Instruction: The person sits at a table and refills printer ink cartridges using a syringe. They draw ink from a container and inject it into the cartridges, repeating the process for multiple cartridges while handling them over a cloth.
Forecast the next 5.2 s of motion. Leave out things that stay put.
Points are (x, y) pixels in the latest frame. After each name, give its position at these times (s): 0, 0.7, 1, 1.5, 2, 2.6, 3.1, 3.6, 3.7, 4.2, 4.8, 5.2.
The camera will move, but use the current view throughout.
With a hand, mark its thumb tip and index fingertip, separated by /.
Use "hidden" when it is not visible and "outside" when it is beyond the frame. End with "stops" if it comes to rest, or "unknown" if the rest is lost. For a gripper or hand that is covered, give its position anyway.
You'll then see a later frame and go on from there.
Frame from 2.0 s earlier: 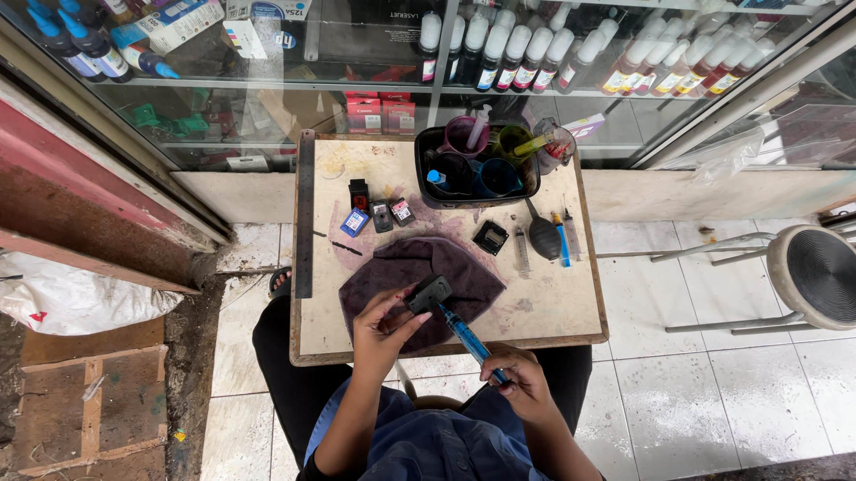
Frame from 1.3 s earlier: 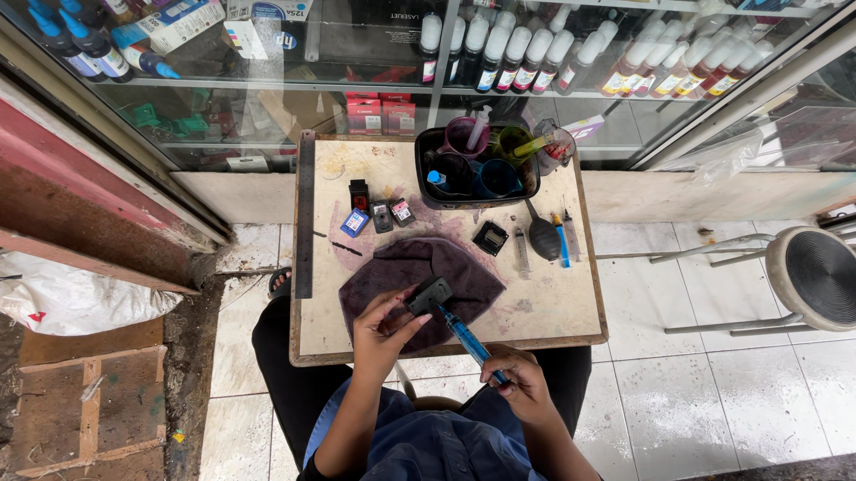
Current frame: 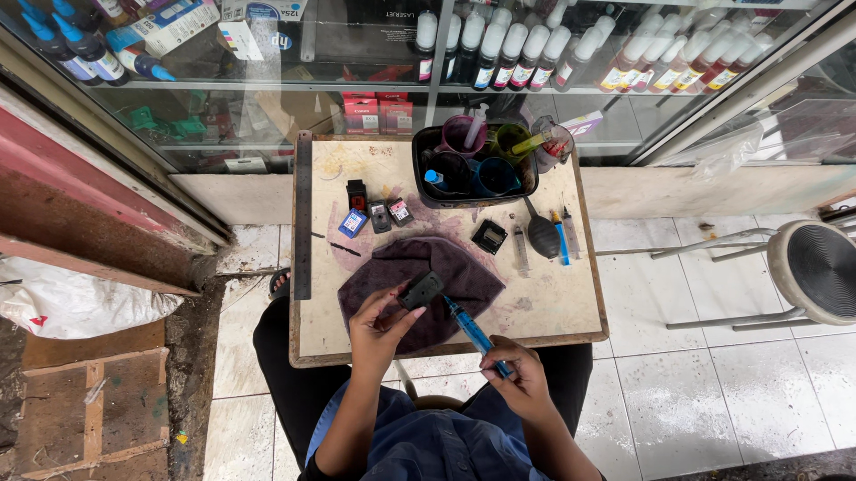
blue ink syringe: (479, 337) (546, 171) (524, 164) (514, 161) (511, 160) (509, 159) (510, 158) (513, 156) (514, 157) (515, 160) (526, 168) (530, 167)
left hand: (419, 315)/(406, 295) (421, 295)/(411, 274) (426, 290)/(409, 265) (503, 171)/(502, 151) (505, 171)/(494, 166) (506, 170)/(497, 165) (510, 169)/(500, 166) (515, 169)/(497, 164) (515, 170)/(498, 165) (514, 172)/(503, 168) (477, 268)/(471, 244) (414, 316)/(416, 283)
right hand: (485, 367)/(485, 363) (568, 165)/(555, 167) (528, 148)/(529, 163) (507, 149)/(513, 155) (500, 156)/(502, 148) (507, 154)/(516, 159) (506, 152)/(519, 164) (508, 148)/(518, 162) (508, 148)/(519, 161) (508, 148)/(520, 162) (529, 157)/(529, 161) (537, 150)/(539, 170)

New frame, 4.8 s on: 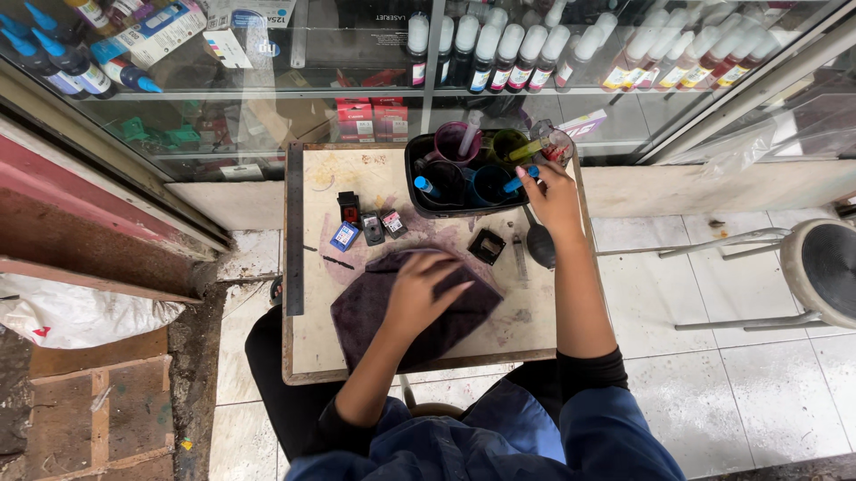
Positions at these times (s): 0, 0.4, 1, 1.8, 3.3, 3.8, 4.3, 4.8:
black ink cartridge: (412, 309) (409, 313) (372, 293) (392, 314) (406, 306) stops
blue ink syringe: (520, 179) (525, 177) (505, 187) (505, 207) (482, 352) (477, 352) (468, 355) (466, 352)
left hand: (469, 286)/(463, 262) (407, 333)/(409, 300) (379, 321)/(367, 289) (389, 340)/(376, 297) (399, 336)/(384, 304) (402, 338)/(387, 308) stops
right hand: (522, 168)/(523, 172) (532, 159)/(535, 180) (510, 181)/(510, 178) (510, 215)/(507, 204) (533, 380)/(498, 369) (522, 385)/(491, 369) (507, 393)/(481, 376) (507, 385)/(479, 369)

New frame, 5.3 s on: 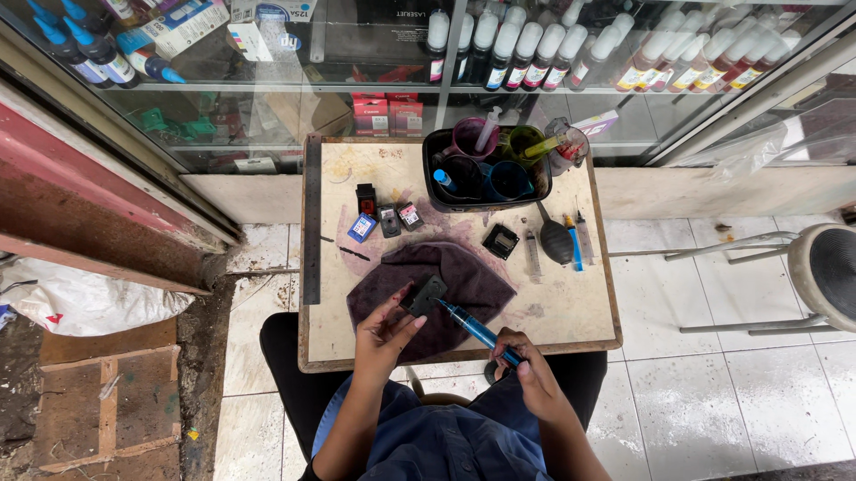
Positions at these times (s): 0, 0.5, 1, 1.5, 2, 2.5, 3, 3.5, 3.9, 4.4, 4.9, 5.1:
blue ink syringe: (483, 333) (492, 340) (490, 346) stops
right hand: (523, 365)/(495, 349) (538, 371)/(506, 359) (533, 384)/(501, 367) stops

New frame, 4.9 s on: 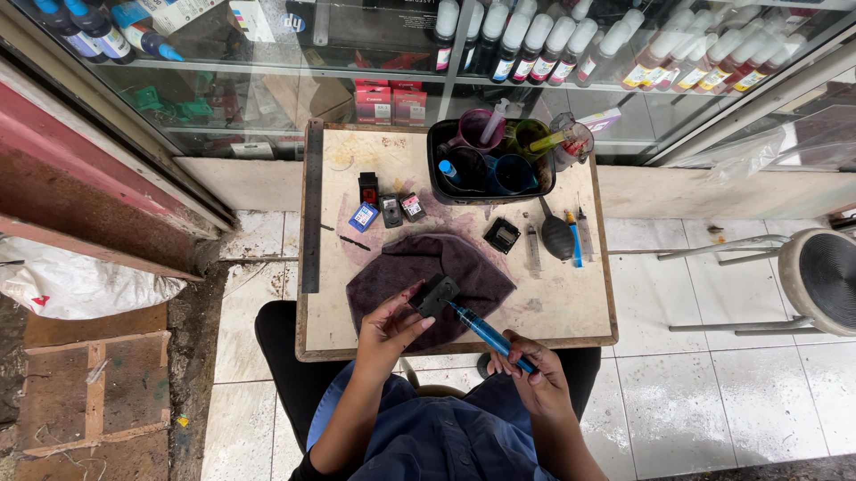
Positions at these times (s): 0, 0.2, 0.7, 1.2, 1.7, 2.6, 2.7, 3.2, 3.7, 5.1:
blue ink syringe: (495, 339) (495, 339) (494, 339) (495, 339) (494, 339) (495, 332) (496, 332) (535, 317) (548, 165) (534, 152)
left hand: (428, 324)/(418, 292) (429, 324)/(418, 291) (429, 324)/(418, 292) (429, 324)/(420, 291) (428, 325)/(418, 294) (429, 323)/(418, 291) (430, 325)/(419, 294) (425, 316)/(414, 284) (438, 295)/(430, 270) (526, 169)/(521, 163)
right hand: (534, 373)/(508, 362) (535, 373)/(509, 362) (535, 373)/(509, 362) (533, 373)/(508, 362) (532, 372)/(509, 363) (535, 362)/(511, 352) (537, 367)/(510, 351) (549, 340)/(550, 328) (556, 158)/(558, 162) (531, 152)/(538, 150)

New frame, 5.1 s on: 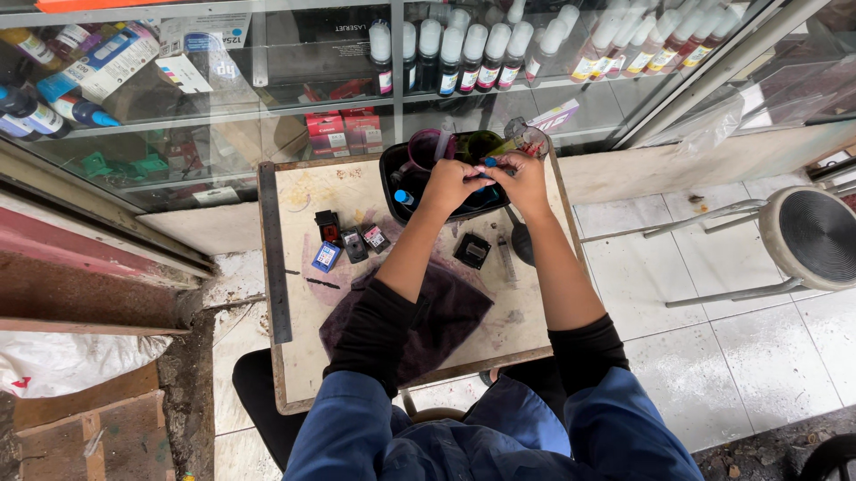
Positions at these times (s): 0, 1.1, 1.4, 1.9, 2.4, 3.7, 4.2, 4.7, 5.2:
black ink cartridge: hidden hidden hidden hidden hidden (419, 304) (398, 312) (351, 319) (363, 322)
blue ink syringe: (487, 166) (486, 167) (485, 166) (486, 166) (487, 166) (490, 182) (489, 196) (486, 200) (487, 209)
left hand: (483, 182)/(477, 177) (483, 178)/(474, 183) (482, 176)/(471, 186) (482, 179)/(476, 179) (483, 180)/(478, 176) (434, 310)/(416, 274) (403, 330)/(388, 308) (348, 335)/(339, 319) (359, 338)/(353, 321)
right hand: (481, 168)/(488, 164) (478, 160)/(489, 162) (479, 161)/(491, 162) (479, 161)/(490, 161) (480, 159)/(489, 161) (485, 179)/(492, 173) (486, 192)/(490, 187) (486, 194)/(487, 191) (487, 206)/(488, 201)

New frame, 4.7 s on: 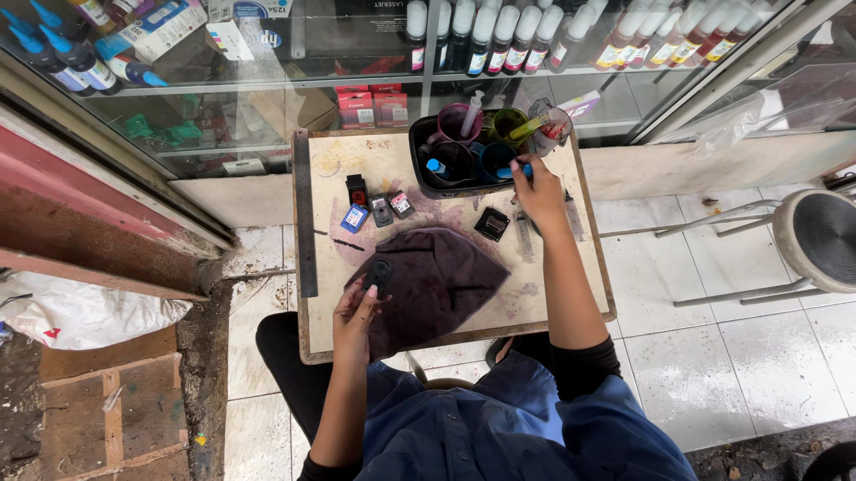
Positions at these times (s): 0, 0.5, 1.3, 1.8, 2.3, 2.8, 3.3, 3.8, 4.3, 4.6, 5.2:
black ink cartridge: (379, 277) (390, 280) (407, 281) (416, 282) (415, 281) (419, 281) (422, 281) (427, 282) stops
blue ink syringe: (514, 171) (515, 179) (549, 239) (506, 315) (495, 312) (489, 312) (481, 319) stops
left hand: (376, 290)/(366, 276) (386, 294)/(380, 279) (404, 299)/(391, 276) (411, 305)/(398, 289) (409, 304)/(398, 287) (416, 304)/(401, 283) (419, 304)/(403, 283) (427, 305)/(412, 282) stops
right hand: (514, 164)/(515, 164) (515, 174)/(516, 171) (580, 264)/(565, 244) (549, 344)/(525, 337) (538, 332)/(514, 335) (530, 337)/(510, 337) (515, 351)/(495, 343) (518, 352)/(491, 343) (508, 354)/(487, 346) (513, 358)/(485, 344) (516, 354)/(495, 344)

